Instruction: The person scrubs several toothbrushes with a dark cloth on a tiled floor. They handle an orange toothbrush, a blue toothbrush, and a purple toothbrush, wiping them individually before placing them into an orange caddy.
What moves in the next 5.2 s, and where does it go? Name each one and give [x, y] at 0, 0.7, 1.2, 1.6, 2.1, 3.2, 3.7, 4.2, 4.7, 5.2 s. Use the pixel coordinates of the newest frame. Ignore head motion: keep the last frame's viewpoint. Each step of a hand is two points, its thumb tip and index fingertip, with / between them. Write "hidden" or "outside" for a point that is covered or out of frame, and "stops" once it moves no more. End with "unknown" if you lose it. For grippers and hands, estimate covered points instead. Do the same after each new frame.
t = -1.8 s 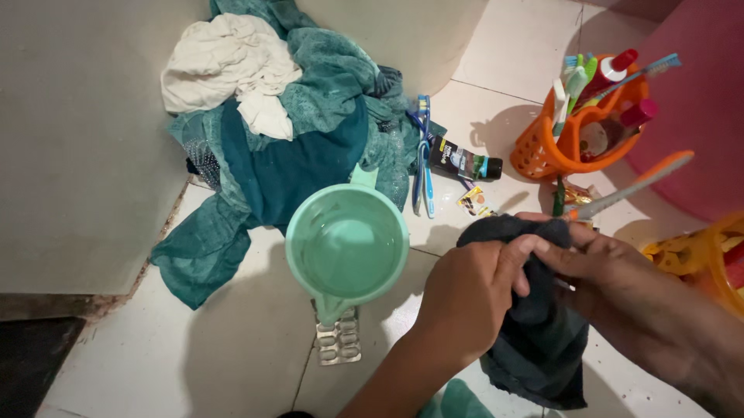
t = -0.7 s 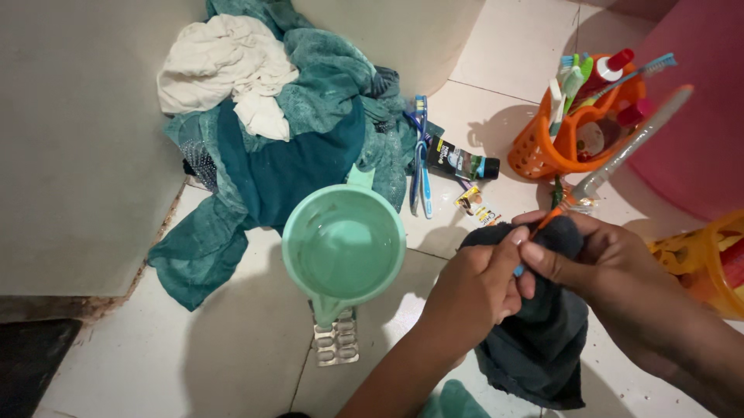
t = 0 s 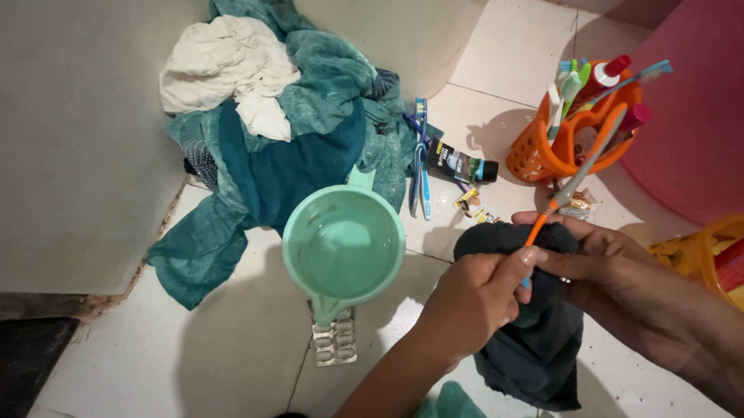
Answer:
orange and grey toothbrush: [565, 194] [561, 204] [560, 211] [570, 218] [541, 209] [558, 225] [562, 235] [558, 231] [568, 250] [557, 241]
dark cloth: [532, 319] [531, 318] [535, 312] [538, 322] [537, 310] [546, 306] [555, 294] [557, 298] stops
left hand: [533, 251]/[523, 297] [540, 258]/[520, 305] [548, 262]/[527, 309] [533, 280]/[534, 301] [517, 268]/[524, 287] [531, 291]/[529, 309] [539, 298]/[537, 314] [541, 297]/[541, 311] [540, 314]/[539, 333] [541, 308]/[546, 326]
right hand: [534, 255]/[515, 227] [538, 239]/[525, 227] [551, 217]/[536, 212] [544, 246]/[533, 240] [556, 226]/[542, 226] [570, 222]/[572, 168] [591, 202]/[614, 164] [574, 218]/[593, 158] [621, 187]/[614, 182] [577, 227]/[575, 200]

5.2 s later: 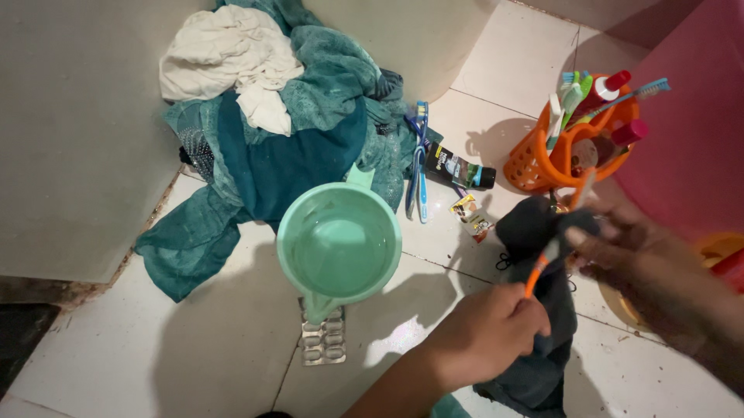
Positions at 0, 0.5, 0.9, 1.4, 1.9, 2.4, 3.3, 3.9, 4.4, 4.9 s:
orange and grey toothbrush: [552, 250] [563, 248] [564, 238] [559, 236] [566, 248] [575, 262] [535, 240] [508, 257] [519, 266] [536, 269]
dark cloth: [552, 308] [556, 295] [552, 295] [551, 295] [553, 299] [557, 301] [548, 303] [536, 327] [540, 336] [547, 339]
left hand: [535, 314]/[537, 332] [544, 313]/[541, 323] [523, 296]/[532, 305] [517, 296]/[524, 301] [524, 310]/[528, 314] [533, 321]/[536, 334] [522, 294]/[509, 277] [523, 296]/[494, 272] [534, 313]/[514, 308] [549, 292]/[518, 273]
right hand: [571, 238]/[569, 211] [603, 198]/[597, 188] [616, 183]/[602, 183] [616, 209]/[626, 183] [613, 207]/[629, 188] [642, 205]/[623, 198] [620, 210]/[609, 213] [546, 304]/[519, 254] [545, 312]/[509, 264] [557, 288]/[517, 243]

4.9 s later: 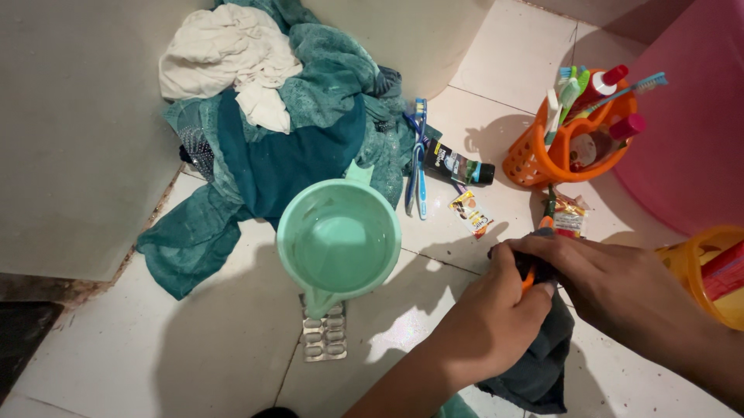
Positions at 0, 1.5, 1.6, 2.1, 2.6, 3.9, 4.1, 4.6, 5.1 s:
orange and grey toothbrush: [535, 262] [549, 274] [550, 271] [553, 274] [562, 270] [573, 272] [562, 270] [556, 269] [554, 272]
left hand: [548, 285]/[517, 266] [557, 294]/[539, 257] [555, 296]/[542, 261] [560, 299]/[545, 264] [559, 300]/[546, 260] [564, 302]/[563, 273] [558, 288]/[558, 260] [561, 286]/[557, 257] [565, 292]/[565, 259]
right hand: [557, 281]/[516, 237] [559, 273]/[532, 236] [563, 277]/[536, 240] [590, 269]/[550, 247] [605, 269]/[554, 237] [600, 276]/[566, 240] [580, 280]/[557, 243] [576, 264]/[560, 232] [570, 269]/[557, 235]

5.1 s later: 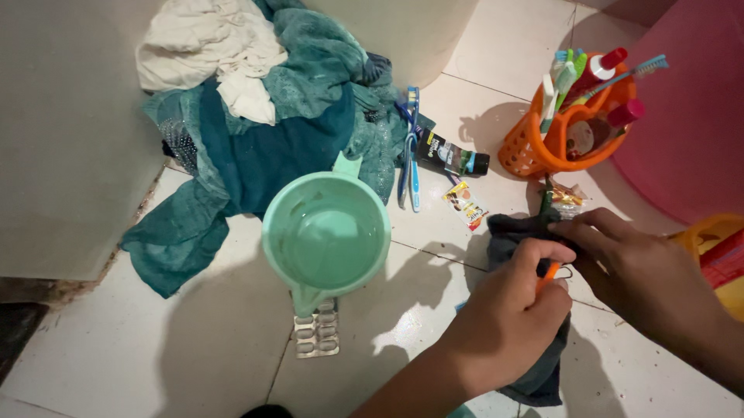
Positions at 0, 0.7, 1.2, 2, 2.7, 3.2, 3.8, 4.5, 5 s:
orange and grey toothbrush: [553, 268] [556, 260] [532, 264] [547, 233] [564, 221] [582, 210] [604, 208] [597, 204] [608, 208]
dark cloth: [551, 332] [552, 332] [546, 330] [548, 333] [549, 334] [549, 332] [545, 330] [547, 334] [548, 259]
left hand: [565, 288]/[565, 255] [560, 285]/[558, 253] [549, 280]/[546, 253] [557, 272]/[543, 254] [577, 274]/[557, 243] [571, 268]/[557, 279] [562, 265]/[550, 310] [574, 279]/[551, 320] [584, 281]/[561, 322]
right hand: [572, 263]/[558, 228] [587, 248]/[578, 226] [563, 279]/[553, 252] [565, 262]/[559, 250] [595, 247]/[585, 246] [604, 237]/[597, 245] [580, 265]/[572, 254] [589, 266]/[586, 252] [614, 246]/[612, 236]

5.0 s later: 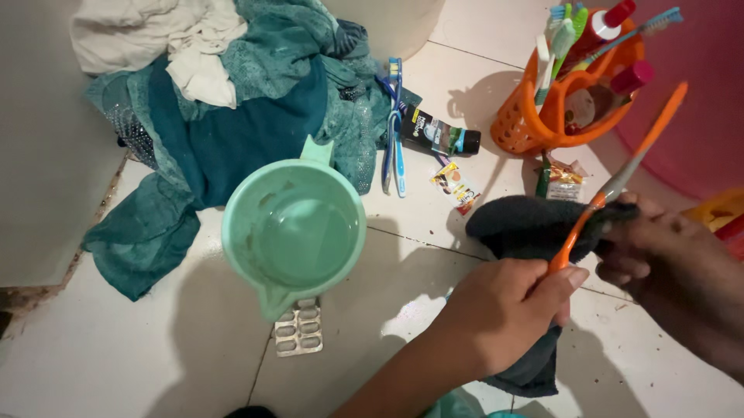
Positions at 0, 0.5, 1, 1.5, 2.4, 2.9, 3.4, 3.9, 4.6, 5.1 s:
orange and grey toothbrush: [608, 192] [591, 196] [594, 194] [600, 204] [605, 235] outside outside [538, 217] [484, 224] [484, 225]
dark cloth: [539, 246] [531, 249] [536, 237] [549, 231] [543, 267] [615, 275] [717, 320] [666, 285] [551, 269] [528, 270]
left hand: [579, 278]/[552, 323] [574, 290]/[548, 323] [566, 258]/[550, 288] [572, 274]/[541, 306] [548, 317]/[497, 334] outside/[641, 344] outside [537, 255]/[546, 250] [475, 253]/[478, 227] [462, 246]/[489, 237]
right hand: [613, 230]/[610, 218] [580, 251]/[608, 242] [604, 216]/[606, 228] [634, 202]/[631, 210] [630, 216]/[650, 229] outside outside outside [563, 288]/[564, 276] [546, 331]/[570, 314]

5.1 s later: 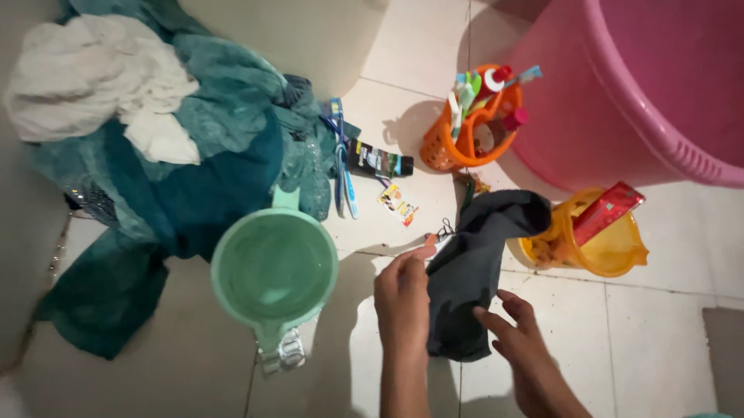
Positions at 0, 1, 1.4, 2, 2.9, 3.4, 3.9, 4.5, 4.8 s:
orange and grey toothbrush: [431, 242] hidden hidden hidden [480, 238] [435, 228] [480, 269] [485, 271] [492, 281]
dark cloth: [467, 273] [476, 231] [481, 221] [466, 219] [459, 234] [462, 236] [467, 241] [484, 255] [483, 250]
left hand: [417, 261]/[436, 250] [459, 239]/[447, 239] [483, 233]/[472, 232] [506, 252]/[498, 251] [464, 247]/[460, 257] [426, 249]/[424, 247] [443, 266]/[452, 272] [434, 276]/[449, 277] [449, 290]/[460, 294]
right hand: [485, 315]/[500, 298] [465, 298]/[468, 258] [478, 292]/[483, 250] [494, 276]/[499, 257] [524, 266]/[516, 255] [458, 301]/[445, 294] [480, 280]/[480, 263] [552, 268]/[541, 250] [539, 263]/[536, 248]

